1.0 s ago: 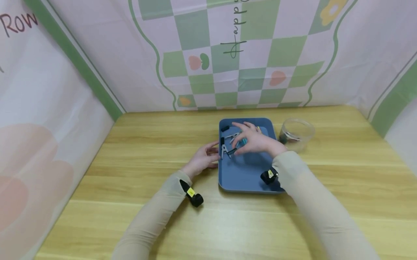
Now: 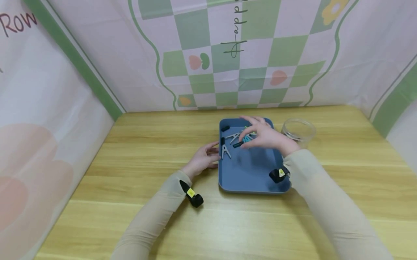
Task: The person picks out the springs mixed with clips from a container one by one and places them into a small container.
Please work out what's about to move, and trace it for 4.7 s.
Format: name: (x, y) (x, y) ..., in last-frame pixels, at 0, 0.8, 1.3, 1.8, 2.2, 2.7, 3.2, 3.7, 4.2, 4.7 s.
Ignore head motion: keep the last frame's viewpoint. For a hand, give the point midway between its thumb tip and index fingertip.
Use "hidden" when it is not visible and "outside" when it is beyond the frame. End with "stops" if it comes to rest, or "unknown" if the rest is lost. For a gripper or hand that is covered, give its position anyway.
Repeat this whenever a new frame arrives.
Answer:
black coil spring: (238, 144) (247, 146) (255, 140) (264, 135) (274, 130) (286, 125) (293, 125) (294, 129) (293, 133) (285, 148)
right hand: (249, 145) (259, 147) (266, 141) (276, 137) (286, 132) (298, 127) (305, 127) (305, 129) (303, 128) (302, 125)

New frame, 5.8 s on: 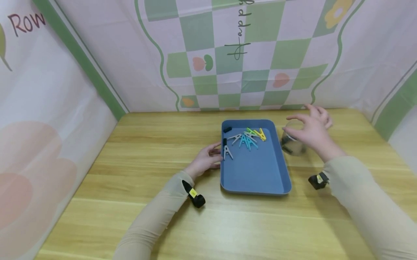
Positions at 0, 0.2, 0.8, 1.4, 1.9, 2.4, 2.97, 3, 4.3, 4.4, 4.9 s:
right hand: (295, 124) (287, 124) (256, 129) (243, 135) (239, 138) (237, 139) unknown

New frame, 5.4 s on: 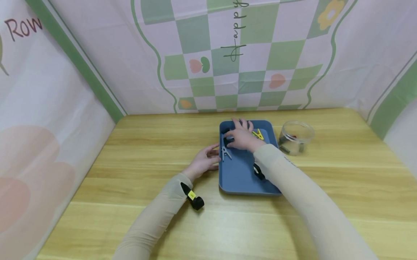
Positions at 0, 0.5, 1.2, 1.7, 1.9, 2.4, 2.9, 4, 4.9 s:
black coil spring: (224, 141) (225, 140) (228, 138) (232, 135) (235, 133) (240, 129) (249, 131) (278, 129) (293, 129)

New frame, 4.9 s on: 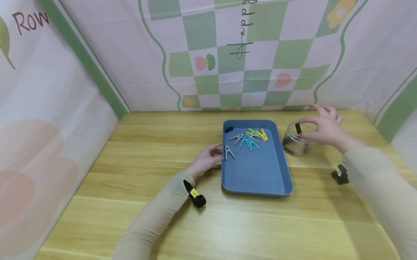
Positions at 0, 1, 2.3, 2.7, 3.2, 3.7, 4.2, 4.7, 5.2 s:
right hand: (307, 130) (308, 130) (306, 126) (303, 123) (292, 124) (275, 126) (260, 128) (253, 124) (242, 127)

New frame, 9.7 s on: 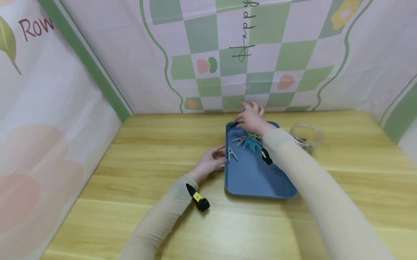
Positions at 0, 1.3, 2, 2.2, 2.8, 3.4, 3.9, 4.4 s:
black coil spring: (233, 125) (245, 128) (258, 137) (262, 140) (291, 132) (307, 130) stops
right hand: (245, 125) (256, 128) (269, 138) (273, 140) (302, 133) (318, 131) (322, 132) (318, 133)

